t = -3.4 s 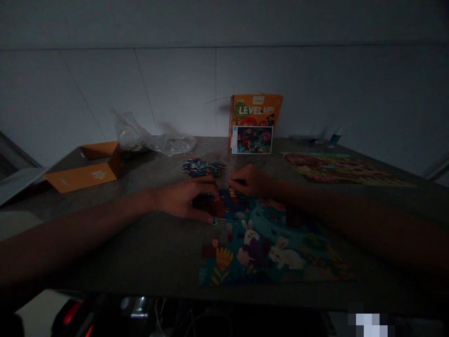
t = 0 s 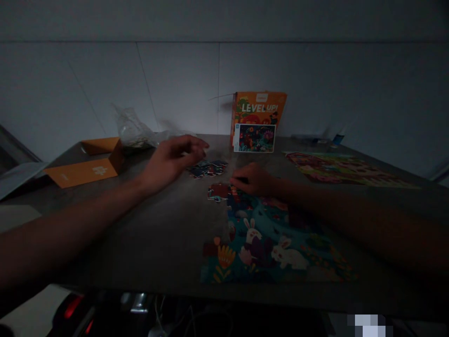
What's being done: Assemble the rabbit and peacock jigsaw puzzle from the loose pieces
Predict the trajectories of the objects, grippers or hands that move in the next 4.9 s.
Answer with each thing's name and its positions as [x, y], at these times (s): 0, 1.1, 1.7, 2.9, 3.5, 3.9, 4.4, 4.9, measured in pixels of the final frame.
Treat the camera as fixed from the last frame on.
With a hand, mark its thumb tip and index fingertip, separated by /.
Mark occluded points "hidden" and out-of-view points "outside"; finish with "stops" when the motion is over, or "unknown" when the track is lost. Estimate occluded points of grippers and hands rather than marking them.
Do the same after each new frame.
puzzle piece with red flower pattern: hidden [211, 161] [191, 162] [181, 167] stops
dark blue puzzle piece: hidden hidden hidden [213, 183] [217, 182] [216, 179] [213, 209] [216, 223]
left hand: [203, 159]/[201, 148] [205, 173]/[209, 154] [193, 167]/[196, 156] [217, 192]/[223, 166] [213, 184]/[225, 173] [214, 180]/[216, 172] [215, 202]/[222, 200] [217, 221]/[208, 208]
right hand: [232, 182]/[245, 187] [229, 182]/[230, 182] [228, 182]/[227, 182] [231, 189]/[213, 178] [231, 185]/[217, 177] [231, 183]/[219, 170] [230, 183]/[220, 176] [229, 182]/[222, 181]

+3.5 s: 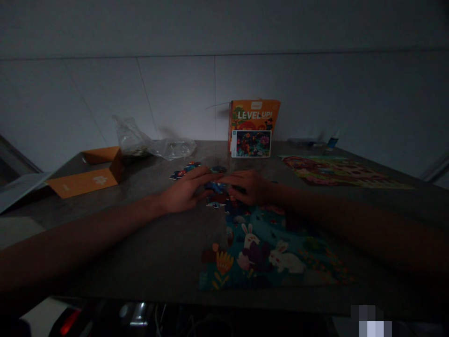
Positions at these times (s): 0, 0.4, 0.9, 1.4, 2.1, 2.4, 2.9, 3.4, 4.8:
dark blue puzzle piece: [215, 188] [215, 185] [212, 215] [215, 230] [215, 223] [215, 223] [215, 224] [215, 223] [218, 195]
left hand: [212, 190]/[223, 179] [212, 186]/[215, 178] [214, 208]/[220, 206] [215, 227]/[207, 214] [214, 219]/[219, 209] [214, 221]/[217, 212] [214, 222]/[218, 214] [215, 217]/[218, 213] [209, 192]/[207, 191]
right hand: [229, 191]/[215, 183] [229, 188]/[217, 176] [228, 188]/[218, 182] [228, 188]/[221, 186] [229, 188]/[226, 193] stops

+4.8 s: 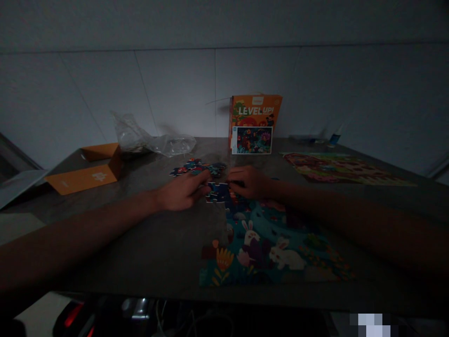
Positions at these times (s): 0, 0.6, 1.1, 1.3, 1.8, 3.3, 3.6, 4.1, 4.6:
blue patterned puzzle piece: hidden [203, 173] [215, 176] [215, 176] [218, 178] [223, 177] stops
left hand: [209, 189]/[207, 188] [200, 180]/[201, 178] [208, 180]/[209, 176] [208, 180]/[209, 176] [211, 182]/[211, 181] [214, 189]/[218, 187] [214, 192]/[220, 189] [214, 193]/[220, 196] [206, 185]/[216, 178]
right hand: [229, 185]/[227, 190] [229, 185]/[226, 190] [229, 184]/[218, 176] [231, 181]/[221, 177] [229, 180]/[221, 174] [228, 181]/[218, 167] [230, 176]/[220, 165] [230, 175]/[219, 170] [230, 177]/[219, 169]

